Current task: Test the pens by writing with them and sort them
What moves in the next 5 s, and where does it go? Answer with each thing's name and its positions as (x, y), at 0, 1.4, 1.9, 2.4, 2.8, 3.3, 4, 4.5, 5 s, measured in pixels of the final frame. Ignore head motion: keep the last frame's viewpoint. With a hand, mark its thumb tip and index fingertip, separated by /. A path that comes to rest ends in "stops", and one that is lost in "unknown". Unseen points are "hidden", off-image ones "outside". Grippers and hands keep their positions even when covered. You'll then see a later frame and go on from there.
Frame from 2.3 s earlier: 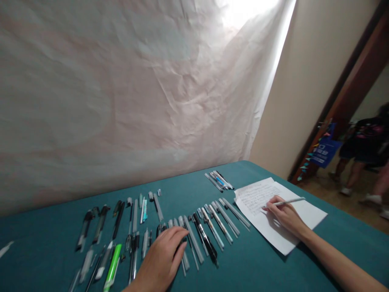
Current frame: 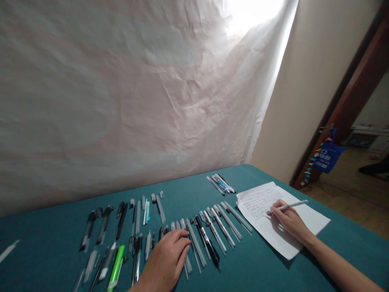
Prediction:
white pen: (288, 207) (168, 204) (179, 245) (182, 257) (182, 254) (182, 255) (165, 225) (203, 186) (208, 185)
small clear pen cap: hidden hidden (164, 221) (162, 222) (168, 227) (169, 228) (154, 218) (196, 179) hidden
left hand: (188, 248)/(195, 246) (161, 222)/(165, 220) (165, 222)/(166, 213) (163, 219)/(162, 213) (167, 224)/(167, 218) (170, 225)/(168, 218) (156, 217)/(154, 212) (175, 235)/(179, 220) (176, 246)/(187, 236)
right hand: (272, 208)/(274, 214) (166, 208)/(163, 198) (175, 248)/(169, 225) (180, 247)/(173, 245) (178, 244)/(172, 244) (178, 246)/(172, 248) (184, 233)/(183, 235) (212, 194)/(212, 196) (218, 189)/(215, 192)

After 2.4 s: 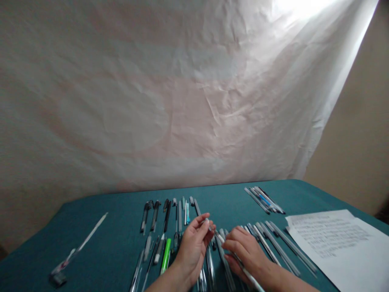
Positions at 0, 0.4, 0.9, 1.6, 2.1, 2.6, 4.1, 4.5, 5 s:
white pen: (241, 265) (241, 263) (240, 263) (216, 228) (247, 196) (251, 195) (263, 202) stops
small clear pen cap: (209, 224) (215, 230) (216, 231) (201, 217) (237, 187) hidden hidden hidden hidden
frosted pen barrel: (294, 247) (294, 247) (294, 247) (294, 247) hidden hidden (288, 235) (281, 238) (254, 245)
left hand: (210, 221)/(208, 215) (215, 227)/(213, 220) (218, 229)/(214, 221) (202, 217)/(199, 212) (222, 241)/(224, 226) (223, 252)/(234, 245) outside outside/(272, 287) (269, 289)/(250, 259)
right hand: (228, 254)/(222, 250) (226, 251)/(221, 248) (227, 252)/(221, 252) (231, 241)/(229, 243) (256, 206)/(255, 209) (262, 202)/(257, 204) (299, 246)/(293, 240) (285, 246)/(286, 249) (251, 261)/(256, 268)

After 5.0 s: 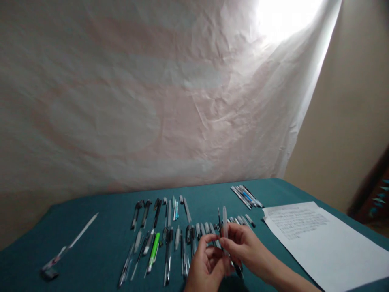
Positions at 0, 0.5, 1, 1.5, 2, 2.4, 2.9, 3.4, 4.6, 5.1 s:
frosted pen barrel: (226, 230) (234, 241) (188, 227) (192, 230) (198, 232) (202, 232) (200, 231) (200, 234) stops
thin black ink refill: (219, 225) (247, 205) (223, 235) (224, 235) (226, 237) (215, 231) (204, 232) (204, 234) (205, 237) (205, 237)
small pen tip cone: hidden hidden hidden hidden hidden hidden hidden (253, 221) (225, 239) (224, 240)
left hand: (231, 258)/(222, 240) (233, 267)/(234, 257) (201, 229)/(201, 229) (204, 231)/(205, 232) (210, 234)/(211, 233) (205, 234)/(206, 231) (205, 236)/(204, 230) (209, 238)/(207, 232) (212, 239)/(211, 234) (212, 239)/(211, 235)
right hand: (219, 239)/(224, 245) (241, 213)/(240, 215) (237, 244)/(238, 253) (240, 242)/(239, 251) (236, 239)/(234, 246) (239, 222)/(231, 220) (254, 222)/(254, 224) (257, 222)/(253, 222) (232, 243)/(226, 243) (229, 243)/(223, 243)

